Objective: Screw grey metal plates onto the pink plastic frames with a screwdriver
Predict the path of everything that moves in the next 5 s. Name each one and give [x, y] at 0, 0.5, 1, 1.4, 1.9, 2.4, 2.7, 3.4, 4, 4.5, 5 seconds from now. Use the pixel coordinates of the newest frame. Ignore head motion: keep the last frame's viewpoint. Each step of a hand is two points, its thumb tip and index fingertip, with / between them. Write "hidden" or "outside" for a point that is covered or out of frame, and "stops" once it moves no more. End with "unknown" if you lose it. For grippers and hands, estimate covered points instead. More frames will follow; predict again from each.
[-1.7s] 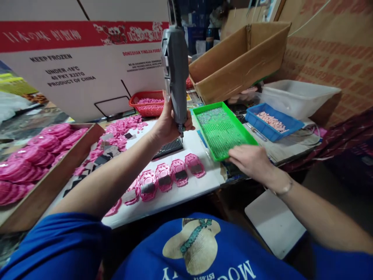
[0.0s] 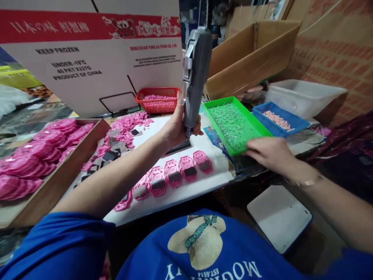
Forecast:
grey electric screwdriver: [196, 79] [193, 82] [195, 82] [198, 82] [195, 85] [186, 87] [184, 87] [184, 88] [184, 89] [186, 90] [194, 90]
green screw tray: [235, 125] [242, 128] [242, 134] [233, 125] [236, 130] [229, 120] [219, 124] [220, 129] [216, 129] [215, 124] [228, 121]
left hand: [179, 91]/[200, 122] [176, 94]/[200, 122] [177, 95]/[197, 128] [180, 94]/[199, 129] [177, 96]/[198, 129] [169, 96]/[190, 131] [169, 96]/[190, 130] [169, 100]/[189, 134] [171, 101]/[191, 135] [173, 100]/[192, 135] [174, 100]/[196, 136]
right hand: [247, 153]/[255, 159] [250, 153]/[258, 157] [248, 156]/[257, 159] [242, 149]/[251, 153] [246, 148]/[258, 150] [237, 146]/[247, 150] [230, 147]/[239, 150] [225, 149]/[230, 150] [220, 153]/[223, 151] [219, 148]/[224, 149] [224, 145]/[228, 147]

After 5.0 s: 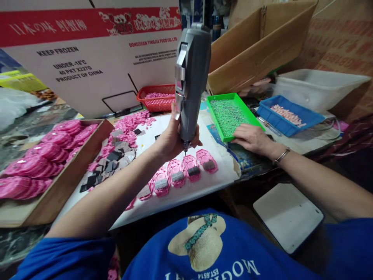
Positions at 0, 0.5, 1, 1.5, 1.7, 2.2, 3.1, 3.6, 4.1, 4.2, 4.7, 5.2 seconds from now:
grey electric screwdriver: [192, 85] [192, 86] [197, 86] [196, 87] [195, 87] [194, 86] [194, 87] [197, 87] [199, 84] [200, 84] [199, 83] [203, 83]
green screw tray: [232, 117] [220, 122] [222, 120] [234, 116] [221, 122] [228, 124] [227, 121] [227, 129] [225, 132] [226, 133] [230, 136] [230, 136]
left hand: [172, 97]/[197, 135] [172, 99]/[197, 135] [176, 99]/[198, 136] [176, 99]/[198, 136] [176, 100]/[199, 136] [176, 99]/[198, 137] [175, 101]/[199, 137] [178, 101]/[200, 137] [181, 101]/[203, 136] [181, 101]/[203, 137] [181, 101]/[204, 135] [186, 100]/[209, 135]
right hand: [227, 143]/[232, 144] [224, 146]/[230, 147] [223, 145]/[228, 147] [227, 142]/[232, 144] [225, 146]/[229, 147] [228, 150]/[234, 150] [241, 135]/[252, 129] [236, 153]/[243, 152] [233, 159]/[238, 159] [232, 161]/[237, 162] [224, 135]/[226, 140] [224, 131]/[232, 133]

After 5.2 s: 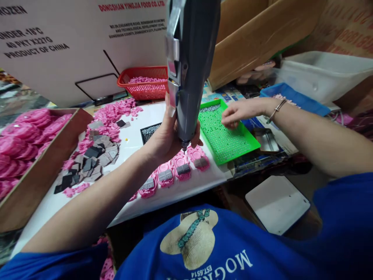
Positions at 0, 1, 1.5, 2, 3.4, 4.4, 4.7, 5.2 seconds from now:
grey electric screwdriver: [191, 62] [200, 73] [202, 70] [203, 66] [198, 94] [232, 72] [275, 58] [262, 73]
left hand: [169, 86]/[199, 134] [188, 95]/[206, 136] [190, 93]/[208, 137] [182, 89]/[209, 136] [195, 90]/[209, 135] [204, 127]/[210, 131] [221, 152]/[214, 147] [227, 155]/[216, 151]
right hand: [220, 126]/[228, 128] [232, 123]/[233, 125] [227, 117]/[226, 119] unknown

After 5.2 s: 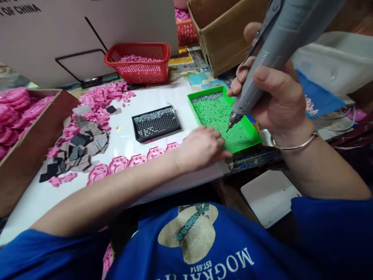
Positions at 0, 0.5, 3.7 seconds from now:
grey electric screwdriver: [283, 40] [279, 78] [224, 110]
left hand: [225, 149]/[214, 144] [209, 164]/[213, 153] [196, 165]/[201, 157]
right hand: [253, 73]/[253, 55] [251, 92]/[239, 85] [224, 105]/[223, 106]

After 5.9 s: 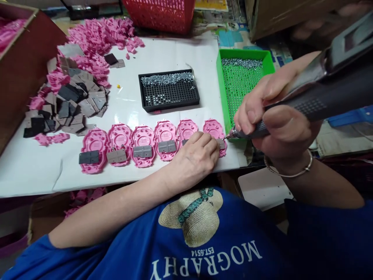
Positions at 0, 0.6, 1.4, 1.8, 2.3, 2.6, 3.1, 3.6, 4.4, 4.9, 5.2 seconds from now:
grey electric screwdriver: [312, 92] hidden outside hidden hidden hidden [341, 125] hidden outside outside outside
left hand: [217, 152]/[214, 150] [215, 154]/[216, 148] [216, 151]/[218, 147] [213, 149]/[219, 144] [211, 146]/[224, 135] [212, 147]/[224, 136] [215, 147]/[221, 139] [211, 148]/[223, 139] [215, 151]/[215, 153] stops

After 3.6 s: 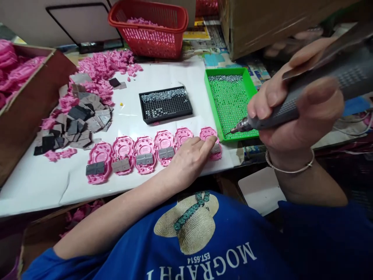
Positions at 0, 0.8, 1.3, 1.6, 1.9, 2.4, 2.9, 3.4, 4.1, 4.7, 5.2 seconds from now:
grey electric screwdriver: [321, 87] [298, 77] [303, 80] [302, 74] [320, 74] [285, 118] [279, 128] [321, 82] [352, 78] [345, 81] [347, 79]
green screw tray: [233, 103] [233, 103] [233, 103] [233, 103] [233, 103] [233, 103] [233, 103] [235, 105] [245, 103] stops
pink plastic frame with grey plate: [211, 143] [211, 143] [211, 143] [211, 143] [211, 143] [212, 143] [212, 143] [219, 145] stops
left hand: [206, 151]/[215, 142] [209, 153]/[210, 155] [209, 153]/[208, 157] [208, 154]/[209, 156] [211, 159]/[212, 154] [214, 176]/[219, 163] [214, 174]/[218, 162] [213, 173]/[216, 164] [218, 164]/[223, 155] stops
right hand: [297, 85]/[292, 66] [257, 99]/[259, 90] [251, 104]/[250, 93] [252, 100]/[255, 87] [292, 77]/[287, 63] [247, 136]/[246, 113] [230, 146]/[238, 128] [264, 106]/[259, 88] [297, 98]/[295, 87] [282, 102]/[284, 91] [277, 102]/[284, 90]

